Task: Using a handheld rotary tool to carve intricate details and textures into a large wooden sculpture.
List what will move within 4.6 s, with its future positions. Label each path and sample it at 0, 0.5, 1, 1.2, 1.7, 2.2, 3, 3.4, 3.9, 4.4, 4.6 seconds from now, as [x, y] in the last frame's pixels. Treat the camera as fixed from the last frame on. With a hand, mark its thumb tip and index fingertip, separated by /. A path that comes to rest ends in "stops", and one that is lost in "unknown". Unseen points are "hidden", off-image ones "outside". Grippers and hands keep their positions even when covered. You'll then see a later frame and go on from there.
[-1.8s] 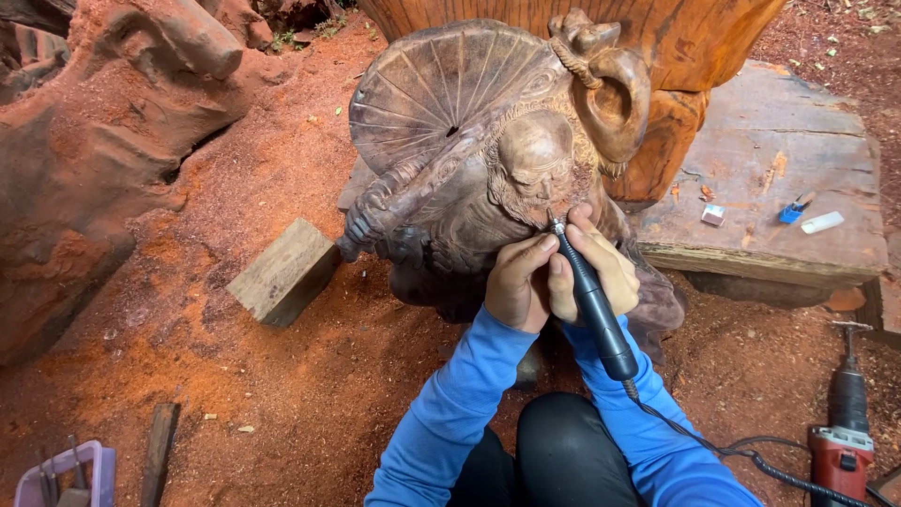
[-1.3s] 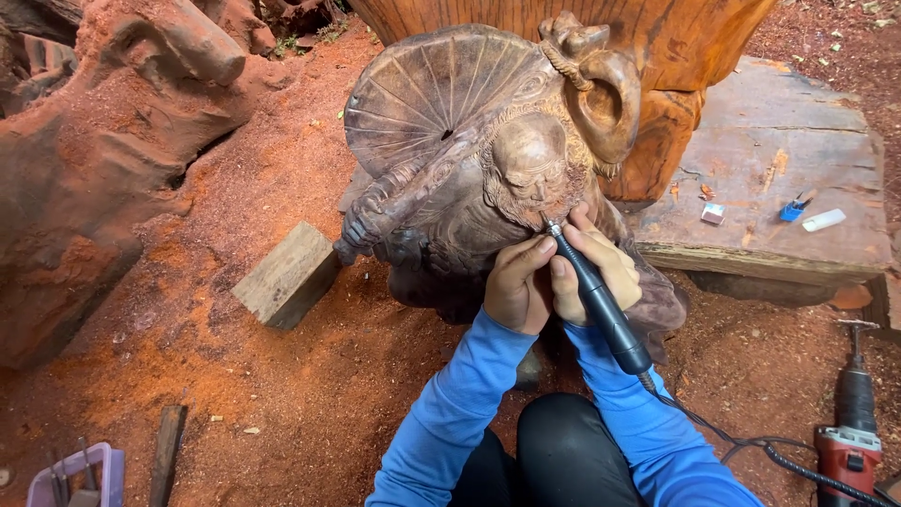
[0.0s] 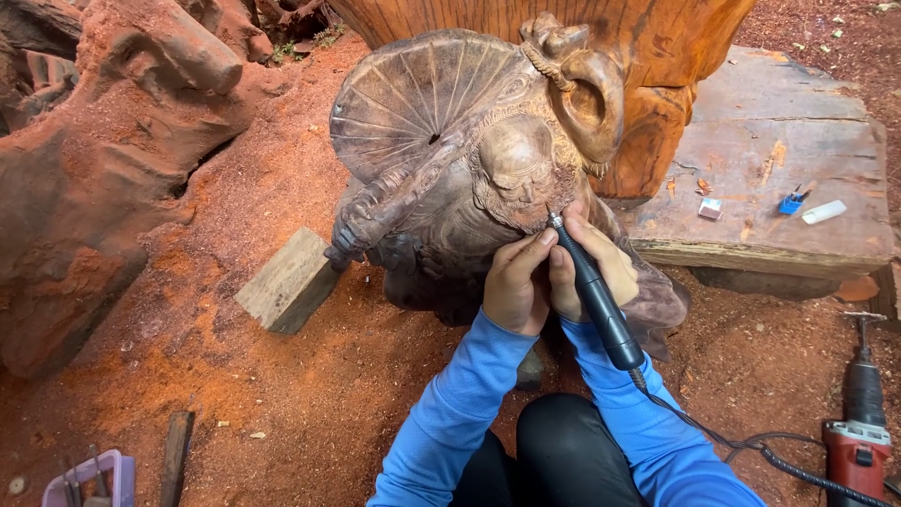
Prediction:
black handheld rotary carving tool: [597, 296] [631, 391] [659, 312] [631, 314] [605, 269] [604, 284] [579, 264] [580, 264] [584, 265] stops
left hand: [556, 228]/[569, 245] [594, 322]/[613, 322] [587, 235]/[604, 224] [563, 238]/[583, 228] [549, 212]/[568, 206] [551, 234]/[565, 236] [525, 198]/[547, 207] [527, 199]/[551, 205] [531, 197]/[552, 209] [536, 193]/[554, 211] [538, 193]/[553, 213]
right hand: [554, 245]/[568, 222] [598, 393]/[621, 324] [587, 304]/[592, 236] [560, 301]/[573, 240] [551, 231]/[562, 198] [546, 249]/[560, 214] [532, 224]/[546, 192] [534, 225]/[547, 193] stops

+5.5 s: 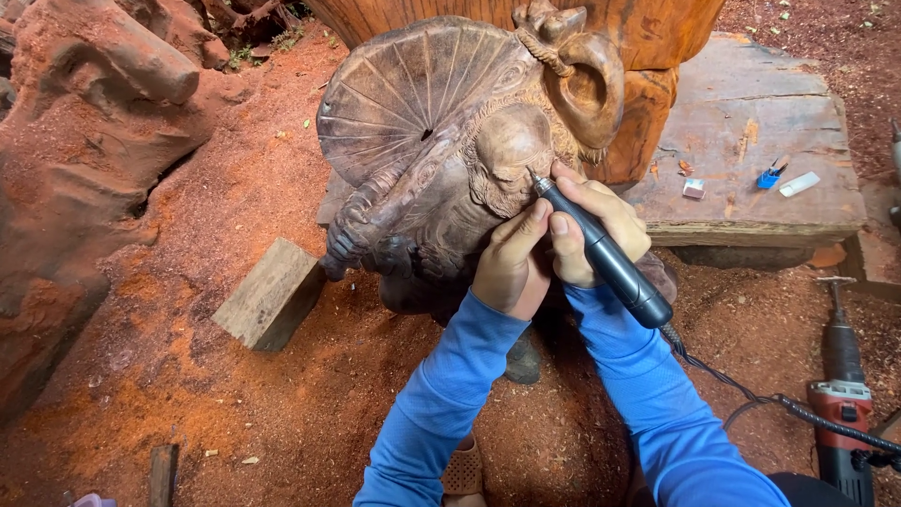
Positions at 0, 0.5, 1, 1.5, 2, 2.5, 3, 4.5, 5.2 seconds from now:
black handheld rotary carving tool: [604, 253] [591, 257] [585, 255] [592, 254] [630, 255] [629, 244] [626, 240] [636, 233] [640, 224]
left hand: [549, 191]/[570, 199] [530, 189]/[549, 199] [529, 182]/[539, 207] [533, 183]/[541, 209] [562, 201]/[584, 202] [566, 189]/[587, 189] [552, 184]/[569, 192] [559, 188]/[576, 172] [563, 184]/[578, 165]
right hand: [554, 215]/[561, 182] [531, 221]/[540, 188] [524, 216]/[533, 183] [539, 217]/[546, 185] [577, 221]/[583, 180] [554, 204]/[560, 176] [551, 198]/[554, 172] [569, 186]/[565, 170] [573, 184]/[567, 170]

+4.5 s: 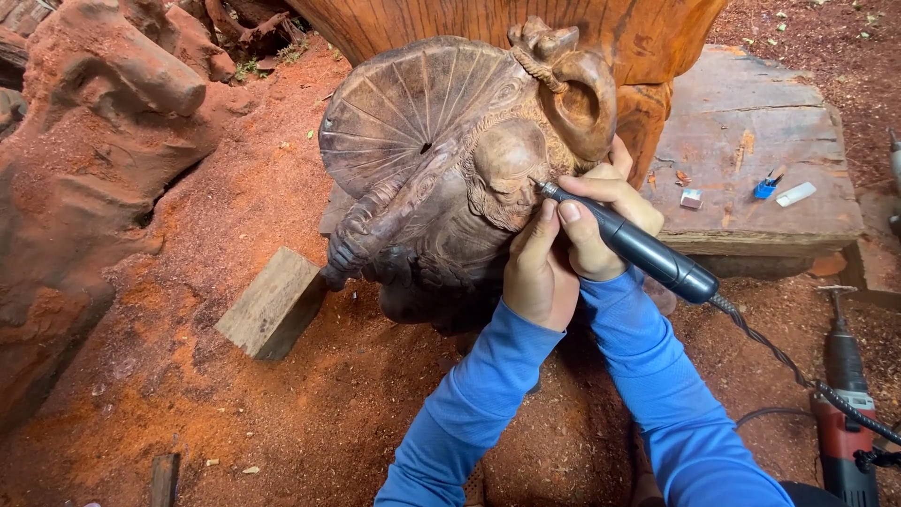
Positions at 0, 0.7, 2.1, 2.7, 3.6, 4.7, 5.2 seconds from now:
black handheld rotary carving tool: [631, 244] [634, 236] [643, 225] [645, 223] [641, 225] [541, 281] [549, 281]
left hand: [555, 200]/[572, 184] [558, 196]/[573, 177] [562, 194]/[565, 169] [572, 179]/[579, 153] [566, 188]/[570, 166] [505, 200]/[516, 237] [511, 199]/[514, 235]
right hand: [564, 198]/[561, 182] [568, 196]/[562, 182] [578, 187]/[570, 174] [580, 181]/[574, 166] [580, 182]/[576, 168] [493, 239]/[512, 206] [497, 239]/[516, 205]

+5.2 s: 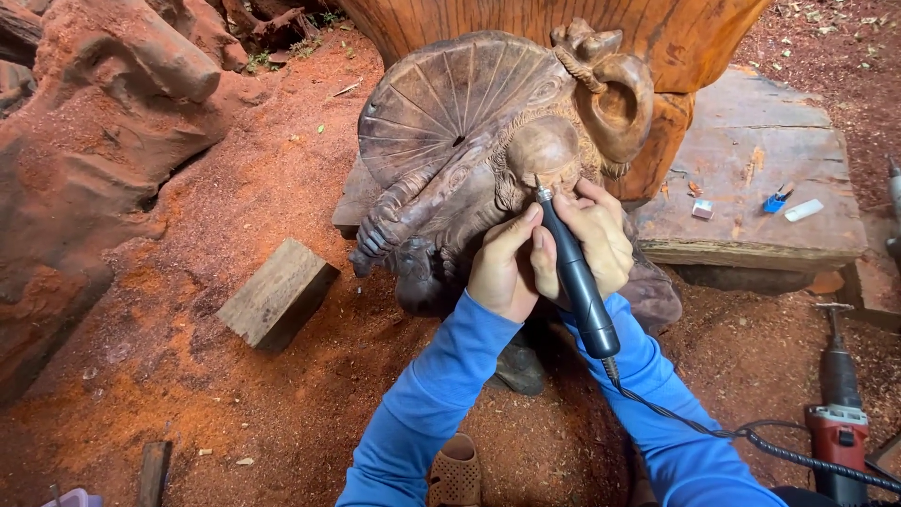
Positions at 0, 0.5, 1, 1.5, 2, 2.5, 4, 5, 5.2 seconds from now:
black handheld rotary carving tool: [579, 276] [575, 273] [576, 274] [579, 274] [585, 275] [613, 285] [617, 266] stops
left hand: [544, 195]/[545, 230] [542, 188]/[538, 226] [535, 197]/[533, 232] [545, 201]/[549, 228] [561, 210]/[571, 225] [577, 211]/[594, 212] [565, 211]/[591, 208] stops
right hand: [531, 232]/[550, 200] [530, 227]/[549, 195] [530, 228]/[549, 197] [534, 231]/[553, 200] [540, 229]/[559, 199] [576, 287]/[597, 230] [585, 236]/[592, 201] [582, 234]/[591, 201] [577, 235]/[588, 203]

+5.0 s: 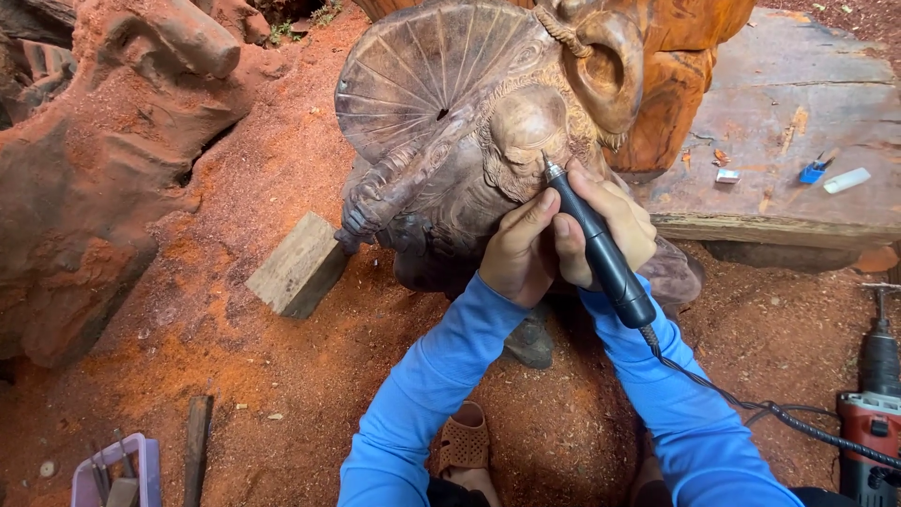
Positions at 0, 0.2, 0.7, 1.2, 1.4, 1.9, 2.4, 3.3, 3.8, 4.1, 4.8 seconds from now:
black handheld rotary carving tool: [601, 248] [597, 248] [608, 254] [589, 244] [588, 244] [588, 244] [613, 262] [597, 243] [604, 242] [605, 242] [628, 238]
left hand: [556, 183]/[583, 187] [553, 185]/[578, 188] [562, 202]/[585, 204] [534, 181]/[560, 184] [532, 184]/[555, 187] [534, 178]/[561, 188] [557, 200]/[573, 208] [537, 171]/[557, 194] [541, 176]/[562, 191] [544, 172]/[571, 186] [560, 173]/[584, 175]
right hand: [560, 214]/[572, 178] [555, 215]/[569, 180] [566, 228]/[580, 183] [532, 206]/[550, 173] [530, 205]/[549, 170] [528, 202]/[547, 168] [551, 223]/[572, 184] [535, 191]/[553, 166] [543, 190]/[560, 166] [544, 190]/[561, 167] [558, 195]/[571, 161]

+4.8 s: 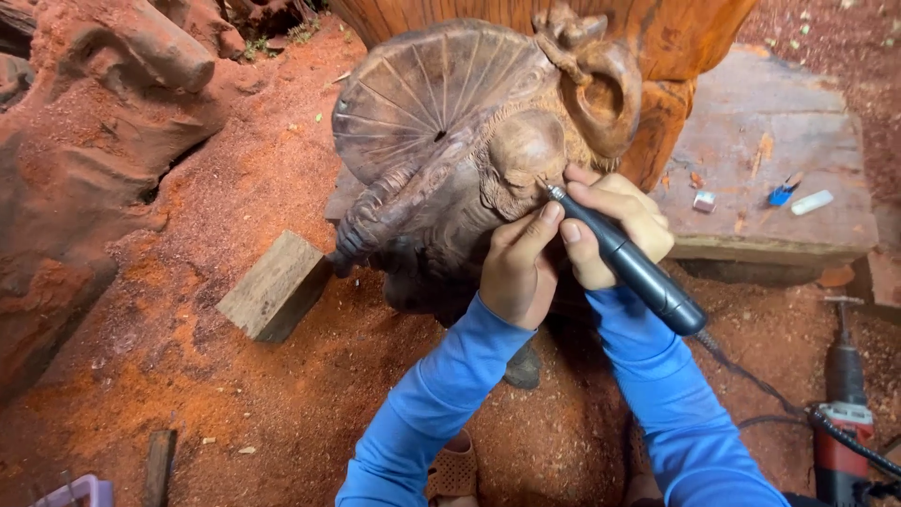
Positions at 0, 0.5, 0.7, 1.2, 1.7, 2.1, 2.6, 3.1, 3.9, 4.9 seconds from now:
black handheld rotary carving tool: [628, 262] [620, 262] [624, 263] [624, 261] [631, 258] [629, 254] [704, 247] [659, 230] stops
left hand: [559, 198]/[581, 200] [551, 192]/[573, 198] [558, 187]/[577, 200] [559, 184]/[578, 195] [562, 194]/[580, 201] [559, 192]/[578, 196] [622, 193]/[630, 176] [581, 186]/[588, 171] [579, 183]/[588, 173] [587, 179]/[594, 167]
right hand: [561, 220]/[571, 187] [552, 214]/[560, 184] [556, 213]/[564, 185] [557, 209]/[564, 183] [569, 209]/[576, 183] [564, 205]/[571, 180] [631, 205]/[621, 182] [586, 193]/[580, 170] [586, 188]/[579, 169] [597, 184]/[587, 165]

